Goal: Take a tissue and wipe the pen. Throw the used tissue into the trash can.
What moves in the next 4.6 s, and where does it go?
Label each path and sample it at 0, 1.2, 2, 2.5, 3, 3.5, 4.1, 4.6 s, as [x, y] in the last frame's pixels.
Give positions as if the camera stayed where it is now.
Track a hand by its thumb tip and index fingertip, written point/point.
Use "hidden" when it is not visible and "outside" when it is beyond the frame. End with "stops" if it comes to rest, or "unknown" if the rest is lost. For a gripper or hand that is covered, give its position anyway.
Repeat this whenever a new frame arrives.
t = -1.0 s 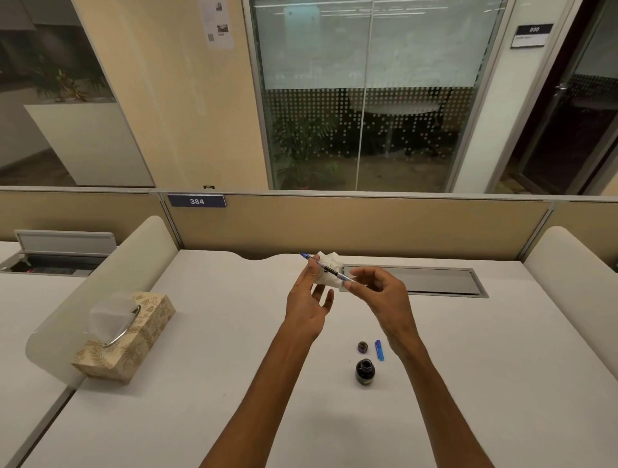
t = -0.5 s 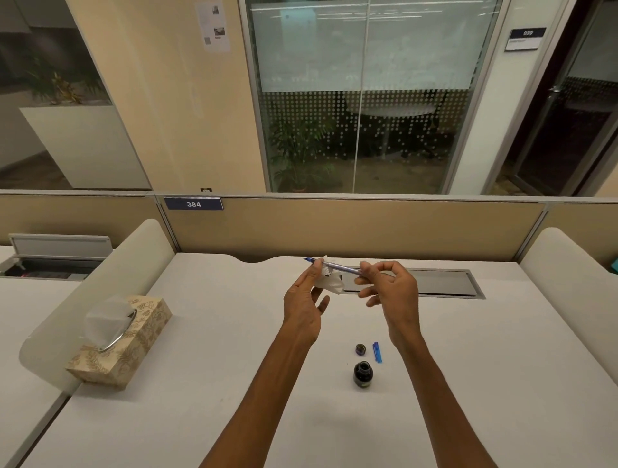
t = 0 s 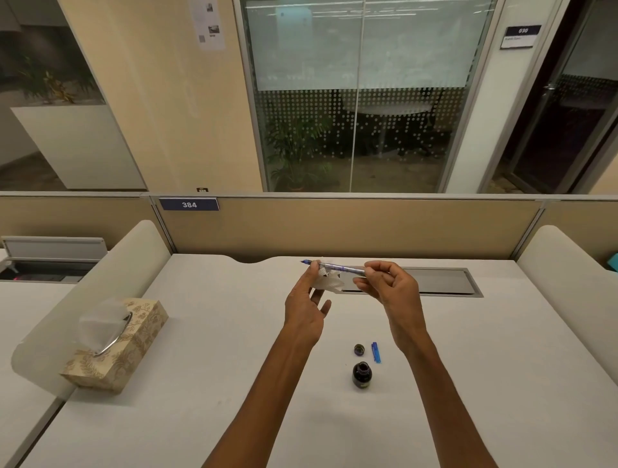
blue and silver fountain pen: [337, 267] [340, 266] [340, 272] [338, 273] [342, 280] [375, 287] [383, 380] [383, 385]
crumpled white tissue: [328, 279] [334, 274] [337, 281] [335, 282] [338, 284] [343, 296] [345, 306] [352, 306]
left hand: [317, 268]/[319, 269] [324, 267]/[325, 267] [325, 271]/[327, 271] [323, 272]/[324, 274] [328, 276]/[329, 275] [338, 296]/[330, 286] [345, 307]/[338, 298] [350, 307]/[344, 299]
right hand: [369, 270]/[366, 266] [371, 259]/[358, 282] [366, 270]/[359, 281] [355, 275]/[354, 278] [355, 286]/[353, 283] [380, 307]/[380, 306] [388, 399]/[388, 397] [388, 378]/[395, 379]

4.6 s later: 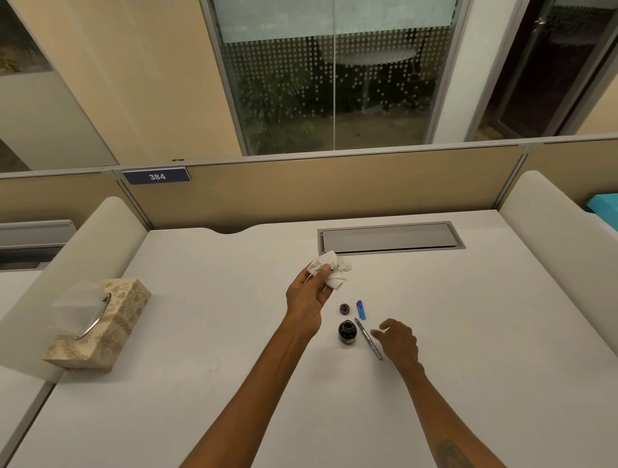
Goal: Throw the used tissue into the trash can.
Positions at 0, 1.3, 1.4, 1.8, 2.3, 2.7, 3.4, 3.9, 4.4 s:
crumpled white tissue: [330, 268] [317, 254] [317, 254] [302, 260] [261, 298] [153, 375] outside outside hidden
left hand: [327, 269]/[322, 262] [318, 257]/[313, 243] [320, 255]/[314, 244] [299, 265]/[296, 254] [258, 305]/[253, 295] [145, 396]/[145, 378] outside outside outside
right hand: [372, 334]/[379, 333] [322, 251]/[319, 242] [319, 249]/[316, 241] [312, 260]/[305, 248] [265, 298]/[255, 288] [146, 386]/[146, 370] outside outside outside

